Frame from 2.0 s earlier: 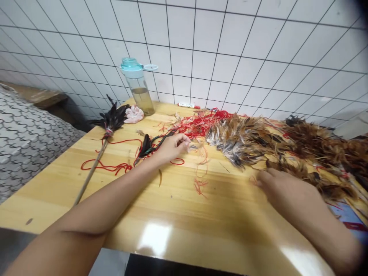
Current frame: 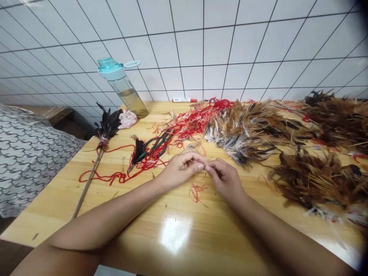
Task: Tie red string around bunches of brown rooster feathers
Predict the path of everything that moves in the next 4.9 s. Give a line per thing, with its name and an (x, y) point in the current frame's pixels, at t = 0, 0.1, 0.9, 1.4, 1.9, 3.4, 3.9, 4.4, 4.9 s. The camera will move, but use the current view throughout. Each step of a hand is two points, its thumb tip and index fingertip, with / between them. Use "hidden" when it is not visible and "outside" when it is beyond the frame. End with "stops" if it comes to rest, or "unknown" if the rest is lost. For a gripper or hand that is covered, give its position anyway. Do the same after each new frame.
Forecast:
small bunch of brown rooster feathers: (206, 163) (205, 164) (212, 156) (211, 156) (211, 156) (207, 159) (206, 159) (205, 164) (220, 147)
left hand: (203, 164)/(204, 164) (204, 165)/(204, 166) (184, 146)/(186, 145) (188, 148)/(189, 149) (186, 144)/(183, 144) (206, 163)/(205, 158) (205, 164)/(201, 162) (206, 169)/(206, 168) (226, 155)/(220, 153)
right hand: (207, 167)/(205, 172) (206, 169)/(204, 173) (214, 158)/(211, 164) (212, 159)/(210, 164) (213, 159)/(209, 164) (204, 167)/(207, 173) (207, 166)/(210, 174) (207, 170)/(205, 174) (219, 156)/(215, 163)

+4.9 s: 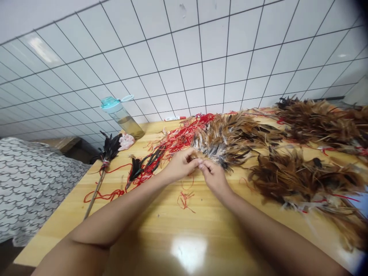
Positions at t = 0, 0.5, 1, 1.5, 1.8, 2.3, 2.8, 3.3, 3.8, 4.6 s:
small bunch of brown rooster feathers: (199, 156) (203, 154) (200, 150) (199, 152) (199, 153) (202, 154) (199, 153) (200, 153) (206, 149) (207, 148)
left hand: (203, 162)/(200, 161) (206, 163)/(205, 160) (200, 151)/(198, 154) (203, 155)/(202, 156) (203, 157)/(202, 157) (206, 161)/(203, 160) (204, 157)/(200, 157) (201, 154)/(200, 152) (194, 148)/(193, 149) (193, 152)/(191, 155)
right hand: (200, 164)/(198, 171) (205, 161)/(207, 169) (206, 159)/(204, 161) (204, 160)/(203, 162) (203, 161)/(202, 163) (204, 163)/(203, 167) (204, 162)/(202, 160) (202, 161)/(202, 166) (205, 156)/(205, 161) (205, 157)/(206, 161)

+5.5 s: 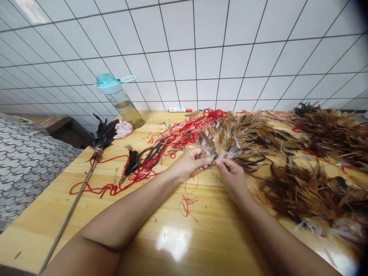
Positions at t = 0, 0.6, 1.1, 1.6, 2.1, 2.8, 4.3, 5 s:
left hand: (215, 160)/(210, 159) (214, 163)/(209, 161) (213, 162)/(212, 167) (212, 164)/(212, 169) (217, 166)/(211, 166) stops
right hand: (216, 161)/(213, 164) (214, 163)/(212, 168) (216, 164)/(214, 170) (217, 163)/(219, 171) (215, 164)/(217, 172) (215, 162)/(216, 168) (214, 169)/(212, 168) (211, 165)/(208, 166)

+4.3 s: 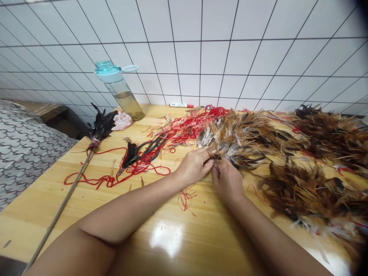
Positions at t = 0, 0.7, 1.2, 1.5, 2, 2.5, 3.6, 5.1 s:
small bunch of brown rooster feathers: (215, 153) (215, 148) (215, 149) (213, 147) (213, 147) (214, 147) (220, 145) (218, 146)
left hand: (211, 160)/(211, 164) (217, 159)/(209, 162) (217, 158)/(211, 160) (215, 154)/(209, 156) (215, 152)/(209, 156) (215, 154)/(208, 157) (200, 144)/(201, 142) (216, 157)/(210, 158)
right hand: (214, 165)/(212, 165) (212, 161)/(209, 162) (213, 161)/(211, 167) (213, 159)/(210, 165) (213, 159)/(213, 164) (215, 157)/(213, 160) (220, 155)/(219, 159) (217, 157)/(216, 161)

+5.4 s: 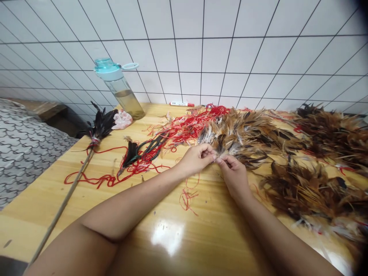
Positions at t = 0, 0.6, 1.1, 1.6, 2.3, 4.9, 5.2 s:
left hand: (216, 157)/(213, 158) (215, 159)/(211, 159) (215, 158)/(211, 159) (201, 143)/(202, 142) (198, 152)/(199, 154) (203, 150)/(208, 151) (207, 147)/(207, 146)

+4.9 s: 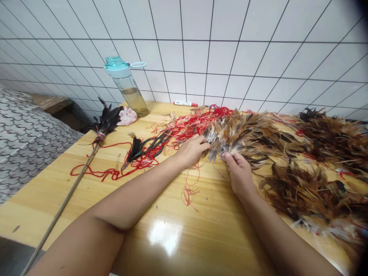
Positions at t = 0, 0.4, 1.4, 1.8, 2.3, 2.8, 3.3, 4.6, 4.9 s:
left hand: (206, 149)/(210, 150) (210, 146)/(210, 145) (213, 150)/(212, 147) (209, 156)/(207, 157) (217, 147)/(210, 150) (222, 153)/(215, 154) (214, 153)/(213, 154) (220, 154)/(215, 149) (220, 154)/(213, 152)

